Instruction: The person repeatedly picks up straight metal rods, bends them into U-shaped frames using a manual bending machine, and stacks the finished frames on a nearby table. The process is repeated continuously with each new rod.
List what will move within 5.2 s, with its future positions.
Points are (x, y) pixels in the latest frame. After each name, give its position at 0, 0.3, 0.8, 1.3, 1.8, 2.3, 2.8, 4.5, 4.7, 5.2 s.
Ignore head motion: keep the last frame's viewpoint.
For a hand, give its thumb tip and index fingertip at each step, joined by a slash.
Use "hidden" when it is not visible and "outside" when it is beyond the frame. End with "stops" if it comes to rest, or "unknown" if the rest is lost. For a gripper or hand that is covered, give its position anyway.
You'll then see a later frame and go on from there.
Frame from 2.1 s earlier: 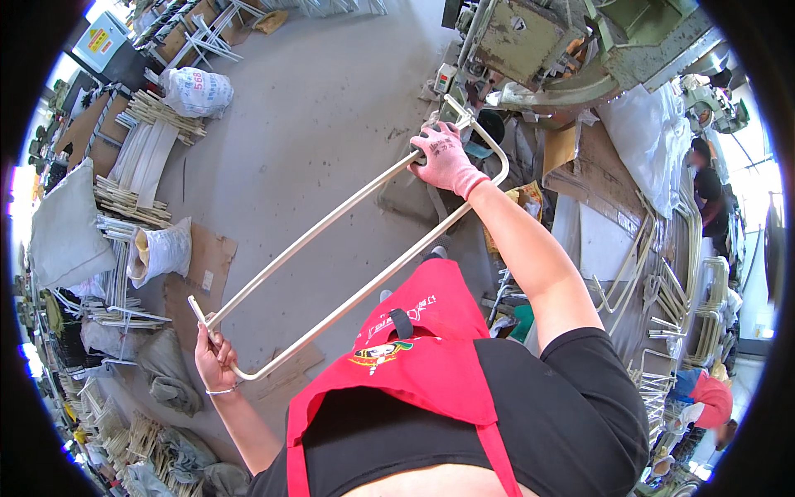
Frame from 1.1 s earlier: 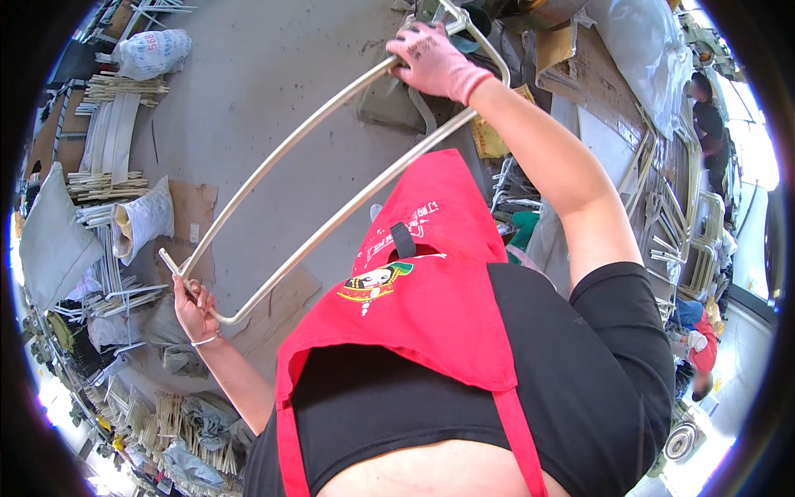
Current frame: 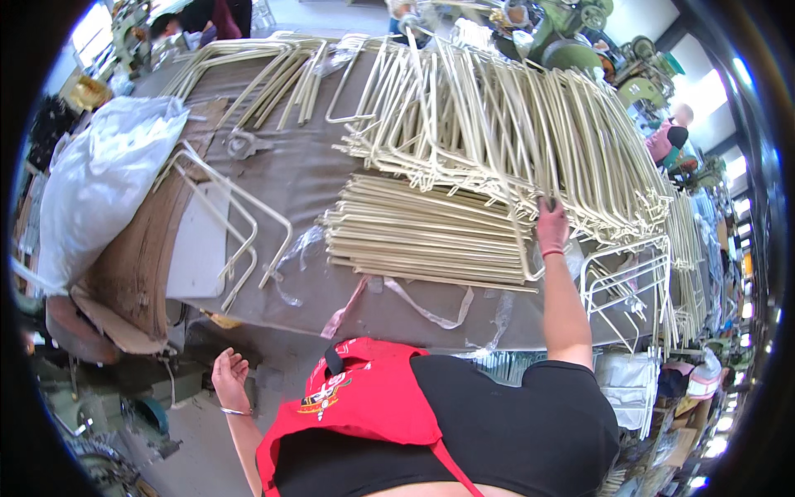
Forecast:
cream tube frame with crossbar: (478, 155) (584, 129) (550, 140) hidden hidden hidden hidden hidden hidden hidden
cream U-shaped metal tube: (242, 193) (242, 193) (242, 193) (242, 193) (235, 185) (192, 195) (249, 247) (272, 321) (269, 316) (272, 311)
cream metal crossbar rod: hidden hidden hidden hidden hidden hidden (403, 207) (343, 226) stops
left hand: (222, 355)/(230, 351) (252, 333)/(259, 333) (257, 324)/(263, 326) (229, 264)/(232, 268) (274, 199)/(277, 204) (211, 230)/(220, 244) (242, 371)/(236, 381) (231, 390)/(230, 406) (219, 385)/(219, 402) (216, 383)/(217, 400)
right hand: (540, 196)/(548, 199) (597, 180)/(603, 181) (564, 162)/(569, 154) (508, 201)/(515, 182) (430, 285)/(435, 267) (432, 291)/(434, 276) (379, 194)/(379, 192) (329, 225)/(324, 220) stops

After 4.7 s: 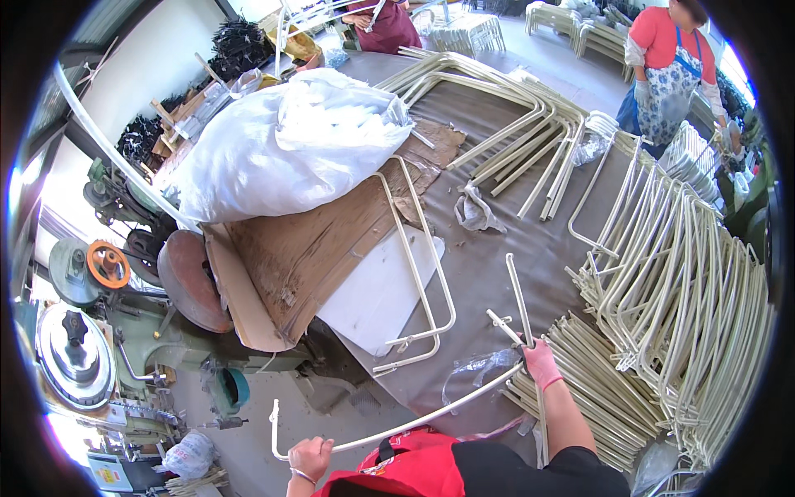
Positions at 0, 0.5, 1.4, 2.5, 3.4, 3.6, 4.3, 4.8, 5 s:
cream U-shaped metal tube: (422, 419) (429, 418) (432, 425) (420, 431) (353, 459) (310, 457) (294, 433) (309, 435) (313, 434)
cream metal crossbar rod: (534, 354) (532, 349) (535, 346) (539, 350) (451, 353) (394, 353) (430, 370) stops
left hand: (332, 441)/(321, 451) (331, 442)/(322, 453) (342, 452)/(333, 464) (279, 450)/(284, 448) (251, 482)/(258, 481) (231, 474)/(238, 477) (206, 420)/(211, 422) stops
right hand: (520, 347)/(518, 337) (519, 346)/(516, 337) (524, 343)/(519, 333) (526, 338)/(521, 329) (435, 353)/(430, 341) (376, 358)/(378, 352) (407, 367)/(409, 341) (408, 379)/(407, 355) (410, 376)/(409, 353)

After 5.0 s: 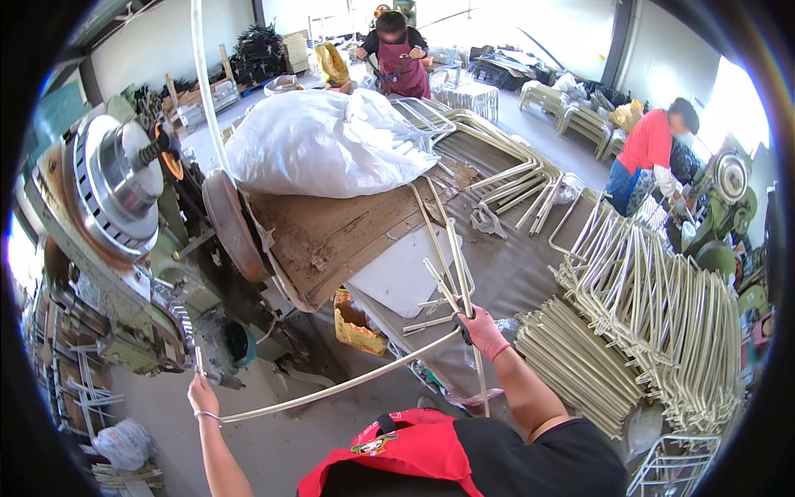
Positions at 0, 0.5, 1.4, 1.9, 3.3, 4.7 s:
cream U-shaped metal tube: (348, 384) (347, 383) (351, 385) (331, 387) (342, 403) (345, 401)
cream metal crossbar rod: (471, 313) (464, 317) (468, 333) (365, 332) (325, 351) (320, 345)
left hand: (200, 376)/(201, 378) (202, 380)/(198, 378) (203, 396)/(210, 395) (212, 398)/(222, 399) (204, 401)/(216, 402) (269, 425)/(241, 372)
right hand: (457, 314)/(455, 296) (453, 317)/(450, 299) (452, 322)/(452, 311) (338, 339)/(325, 324) (313, 356)/(297, 338) (470, 293)/(467, 305)

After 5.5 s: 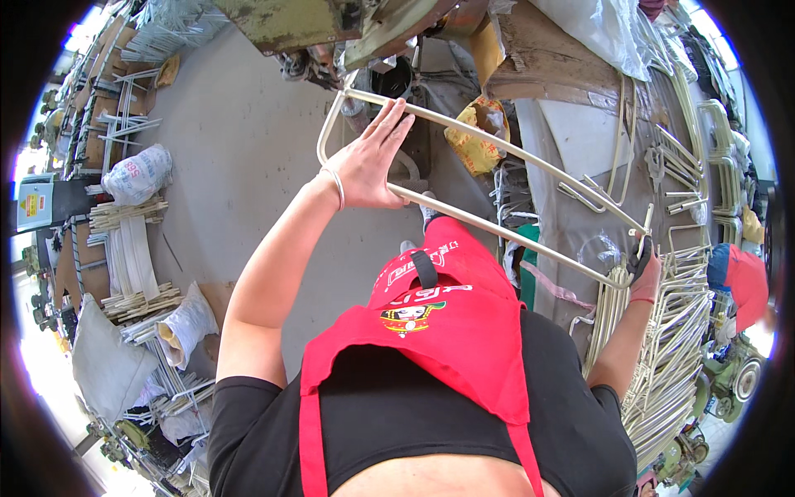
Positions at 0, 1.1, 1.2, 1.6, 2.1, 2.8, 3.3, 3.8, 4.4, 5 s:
cream U-shaped metal tube: (484, 225) (509, 270) (496, 271) (381, 316) (346, 303) (340, 290) (342, 298) (334, 307) (341, 286) (444, 283)
cream metal crossbar rod: (503, 144) (509, 193) (475, 202) (308, 300) (270, 283) (270, 263) (272, 267) (267, 269) (268, 255) (384, 239)
left hand: (402, 194)/(411, 114) (289, 215)/(304, 237) (273, 266)/(289, 275) (299, 438)/(303, 427) (254, 409)/(261, 397) (246, 403)/(253, 389) (239, 400)/(249, 393) (231, 402)/(242, 398) (234, 393)/(247, 392) (256, 334)/(261, 338)
right hand: (650, 237)/(639, 235) (639, 201)/(626, 199) (605, 177)/(593, 176) (380, 171)/(365, 164) (365, 78)/(361, 73) (368, 78)/(365, 76) (338, 163)/(313, 133) (341, 164)/(316, 135) (337, 158)/(314, 136) (471, 211)/(477, 191)

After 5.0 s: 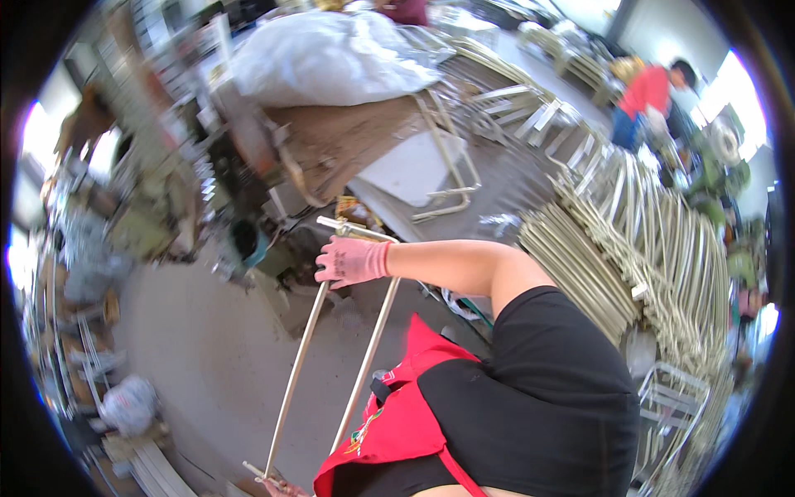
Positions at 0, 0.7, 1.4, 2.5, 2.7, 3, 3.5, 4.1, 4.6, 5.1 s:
cream U-shaped metal tube: (370, 354) (635, 203) hidden hidden hidden hidden hidden hidden hidden hidden
cream metal crossbar rod: (302, 350) (657, 206) hidden hidden hidden hidden hidden hidden hidden hidden
cream U-shaped metal tube: (457, 137) (457, 137) (455, 132) (536, 130) (511, 143) (510, 203) (461, 294) (310, 271) (322, 263) (338, 263)
cream metal crossbar rod: hidden hidden hidden hidden hidden (584, 202) (521, 207) (405, 165) (471, 161) (486, 164)
left hand: (272, 477)/(277, 478) (394, 241)/(400, 246) (465, 180)/(453, 178) (492, 197)/(481, 203) (463, 242)/(451, 252) (420, 304)/(410, 307) (287, 377)/(282, 384) (177, 344)/(184, 349) (196, 279)/(202, 277) (210, 268)/(212, 264)
right hand: (333, 289)/(326, 274) (662, 248)/(663, 250) (602, 282)/(610, 270) (557, 307)/(564, 299) (564, 294)/(572, 286) (586, 197)/(579, 200) (513, 219)/(513, 223) (388, 163)/(387, 162) (457, 154)/(455, 150) (476, 165)/(472, 160)

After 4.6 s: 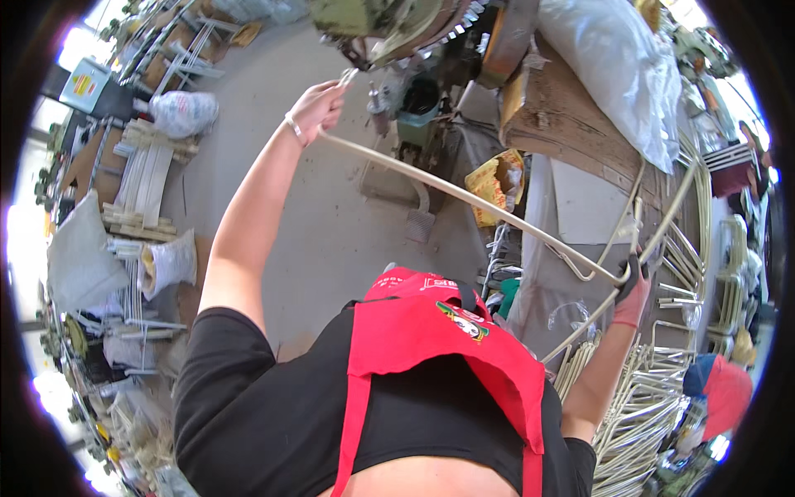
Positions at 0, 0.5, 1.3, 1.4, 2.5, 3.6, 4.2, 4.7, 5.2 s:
cream U-shaped metal tube: (466, 196) (476, 209) (449, 196) (447, 195) (435, 208) (492, 249) (459, 227) (462, 242) (491, 275)
cream metal crossbar rod: (634, 271) (636, 285) (531, 199) (519, 181) (506, 161) (513, 184) (504, 170) (507, 183) (525, 202)
left hand: (345, 86)/(353, 90) (368, 90)/(372, 88) (353, 111)/(355, 132) (355, 111)/(356, 132) (352, 109)/(350, 132) (366, 128)/(354, 110) (395, 190)/(418, 125) (385, 191)/(411, 134) (372, 155)/(381, 104)
right hand: (634, 254)/(634, 247) (631, 276)/(633, 268) (552, 215)/(551, 194) (535, 203)/(533, 183) (512, 180)/(502, 159) (612, 282)/(600, 278) (634, 290)/(621, 288) (625, 304)/(613, 300) (618, 300)/(602, 306)

